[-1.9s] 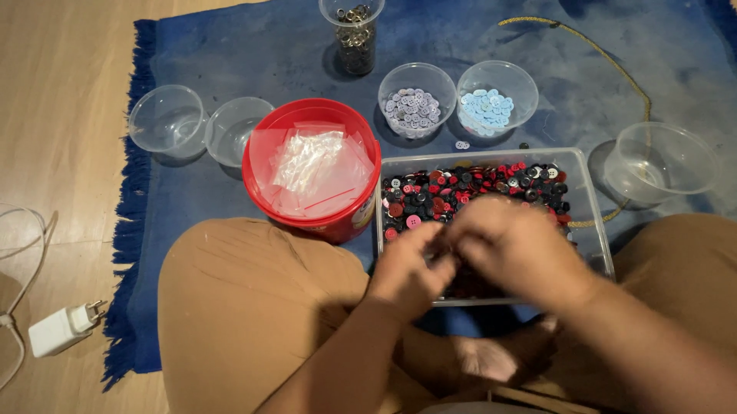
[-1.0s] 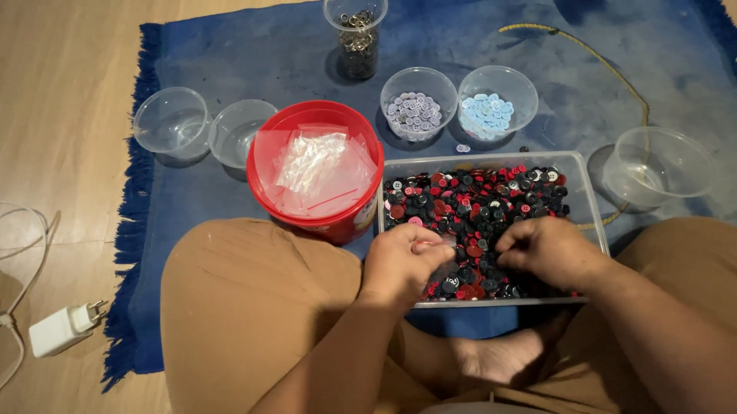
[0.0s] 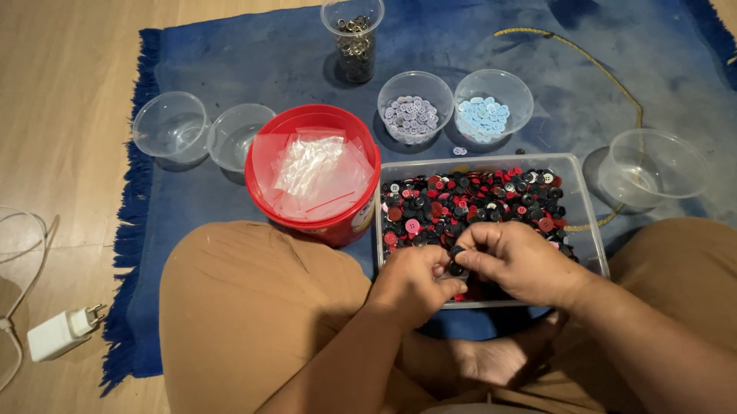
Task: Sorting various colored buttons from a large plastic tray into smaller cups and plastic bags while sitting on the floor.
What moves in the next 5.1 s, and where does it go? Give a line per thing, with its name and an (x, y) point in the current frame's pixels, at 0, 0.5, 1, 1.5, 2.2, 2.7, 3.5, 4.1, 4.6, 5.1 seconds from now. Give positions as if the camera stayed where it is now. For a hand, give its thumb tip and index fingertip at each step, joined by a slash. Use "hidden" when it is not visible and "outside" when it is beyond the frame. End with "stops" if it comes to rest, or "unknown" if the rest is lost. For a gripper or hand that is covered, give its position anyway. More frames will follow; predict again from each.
small clear zip bag: (453, 271) (446, 273) (445, 281) (442, 261) (453, 269) (443, 272) hidden hidden (450, 262) (449, 254)
left hand: (457, 288)/(448, 271) (453, 288)/(448, 277) (457, 293)/(449, 283) (440, 268)/(446, 253) (451, 283)/(453, 261) (453, 287)/(446, 283) (453, 282)/(441, 283) (450, 279)/(451, 252) (446, 256)/(447, 248) (446, 250)/(451, 251)
right hand: (461, 262)/(464, 267) (458, 276)/(458, 278) (459, 281)/(471, 292) (499, 236)/(500, 232) (482, 255)/(486, 266) (456, 277)/(458, 280) (460, 287)/(460, 294) (438, 273)/(451, 286) (467, 251)/(459, 218) (469, 254)/(465, 254)

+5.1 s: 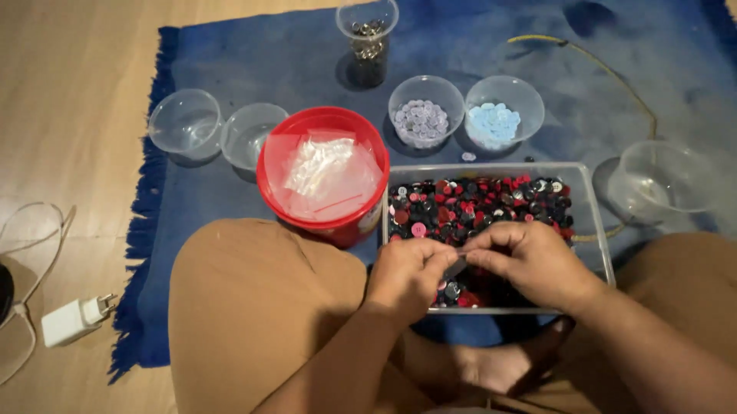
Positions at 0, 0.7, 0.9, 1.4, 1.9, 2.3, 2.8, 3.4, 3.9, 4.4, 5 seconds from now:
small clear zip bag: (455, 265) (459, 245) (463, 240) (510, 205) (578, 147) stops
small clear zip bag: hidden hidden hidden hidden hidden (485, 195) (481, 253) (450, 267) (469, 277) (457, 256) (458, 272)
left hand: (450, 259)/(455, 260) (452, 256)/(449, 245) (457, 253)/(458, 251) (460, 205)/(459, 205) (346, 185)/(345, 185) (471, 164)/(477, 171) (457, 272)/(460, 272) (448, 248)/(450, 274) (470, 268)/(481, 287) (482, 279)/(459, 220) (455, 292)/(458, 249)
right hand: (473, 264)/(468, 263) (481, 235)/(476, 239) (467, 230)/(463, 211) (539, 197)/(528, 198) (536, 219)/(536, 211) (546, 199)/(507, 197) (495, 239)/(504, 250) (459, 264)/(458, 272) (474, 271)/(468, 266) (472, 246)/(469, 244) (510, 263)/(507, 258)

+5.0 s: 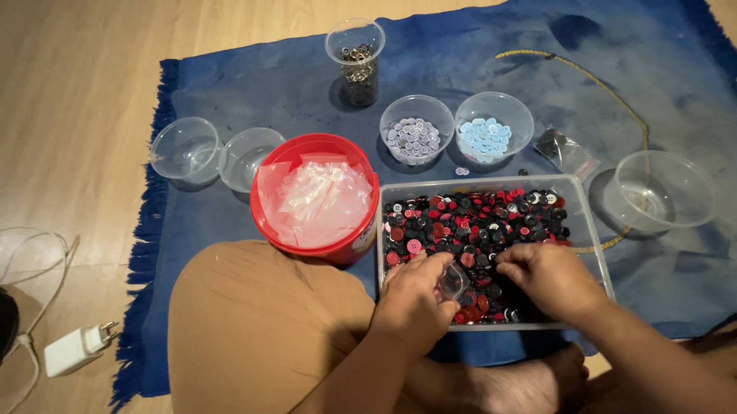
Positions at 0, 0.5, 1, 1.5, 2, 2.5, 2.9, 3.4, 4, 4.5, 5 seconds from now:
small clear zip bag: (450, 282) (455, 286) (449, 287) (440, 275) (452, 285) (453, 288) (439, 268) (447, 280) (456, 287) stops
black button: hidden (473, 268) (453, 278) hidden hidden hidden hidden hidden hidden hidden hidden
black button: hidden hidden hidden hidden (492, 280) (455, 280) hidden hidden hidden hidden hidden
left hand: (449, 302)/(449, 258) (455, 313)/(457, 269) (447, 305)/(449, 262) (445, 293)/(439, 250) (449, 307)/(450, 266) (455, 312)/(456, 267) (439, 286)/(441, 245) (447, 301)/(445, 258) (454, 311)/(453, 263) stops
right hand: (506, 271)/(504, 266) (482, 271)/(473, 275) (473, 277)/(457, 277) (476, 304)/(450, 287) (503, 281)/(490, 275) (468, 282)/(459, 279) (526, 246)/(519, 254) (515, 269)/(512, 267) (491, 261)/(477, 256) (505, 282)/(502, 276) (500, 282)/(488, 264)

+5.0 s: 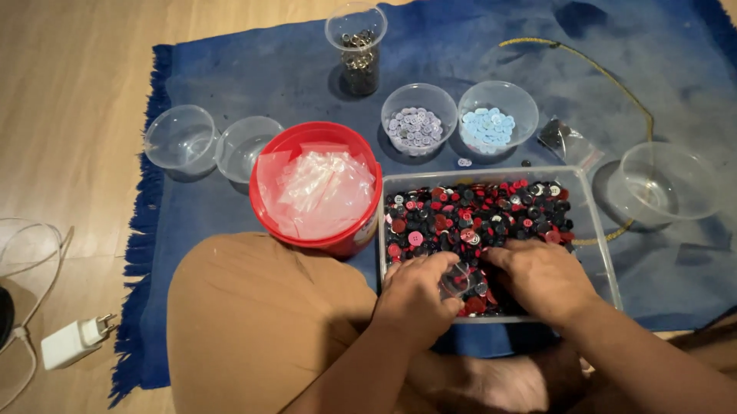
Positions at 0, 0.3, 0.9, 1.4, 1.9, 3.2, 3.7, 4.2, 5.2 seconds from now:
black button: hidden hidden (532, 245) (461, 276) hidden hidden hidden hidden hidden
pink button: hidden hidden hidden hidden hidden (522, 234) (548, 228) hidden hidden
right hand: (504, 275)/(492, 257) (518, 264)/(516, 258) (553, 241)/(530, 240) (482, 278)/(468, 280) (486, 270)/(477, 263) (524, 245)/(522, 243) (564, 220)/(545, 230) (551, 247)/(543, 236) (542, 249)/(534, 245)

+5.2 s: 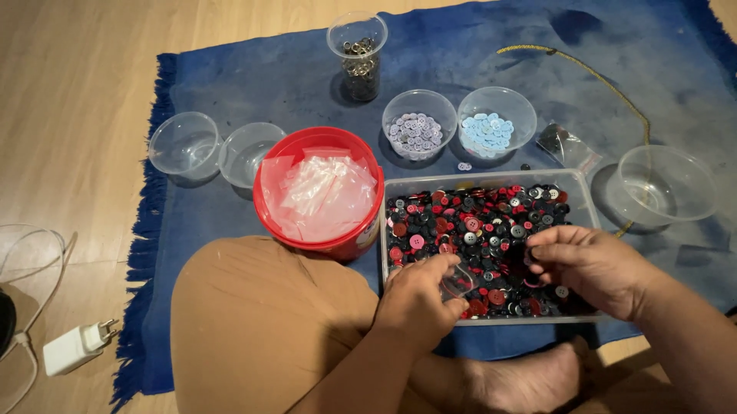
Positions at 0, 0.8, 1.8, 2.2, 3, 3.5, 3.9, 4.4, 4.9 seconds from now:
small clear zip bag: (457, 282) (453, 281) (457, 282) (455, 281) (455, 272) (456, 276) (449, 268) stops
black button: hidden hidden hidden hidden (506, 253) (459, 266) hidden hidden hidden
left hand: (458, 303)/(455, 261) (453, 303)/(451, 262) (458, 306)/(454, 261) (456, 304)/(453, 261) (455, 295)/(452, 252) (458, 298)/(452, 255) (450, 287)/(446, 247) (454, 287)/(443, 246) (453, 285)/(449, 250)
right hand: (541, 251)/(533, 247) (533, 248)/(522, 238) (522, 258)/(506, 247) (502, 256)/(489, 249) (517, 254)/(504, 248) (476, 270)/(467, 271) (518, 233)/(511, 230) (489, 261)/(481, 258) (557, 256)/(542, 232)

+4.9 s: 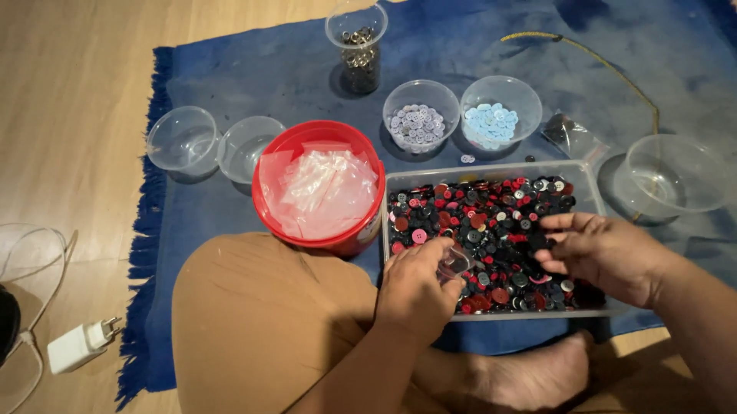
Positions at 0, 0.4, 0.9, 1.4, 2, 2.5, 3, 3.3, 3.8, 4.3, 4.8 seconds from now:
black button: (539, 240) (531, 238) (460, 260) hidden hidden hidden hidden hidden hidden hidden hidden
black button: hidden hidden hidden hidden hidden hidden hidden hidden (519, 254) (477, 262) hidden
left hand: (456, 280)/(452, 245) (457, 285)/(455, 248) (462, 291)/(458, 251) stops
right hand: (562, 249)/(546, 225) (547, 237)/(536, 234) (476, 258)/(462, 262) (540, 227)/(539, 231) (552, 243)/(543, 238) (558, 240)/(542, 240) (557, 252)/(542, 246) (530, 277)/(515, 261) (529, 256)/(520, 256) (490, 263)/(481, 269) (495, 243)/(490, 242)

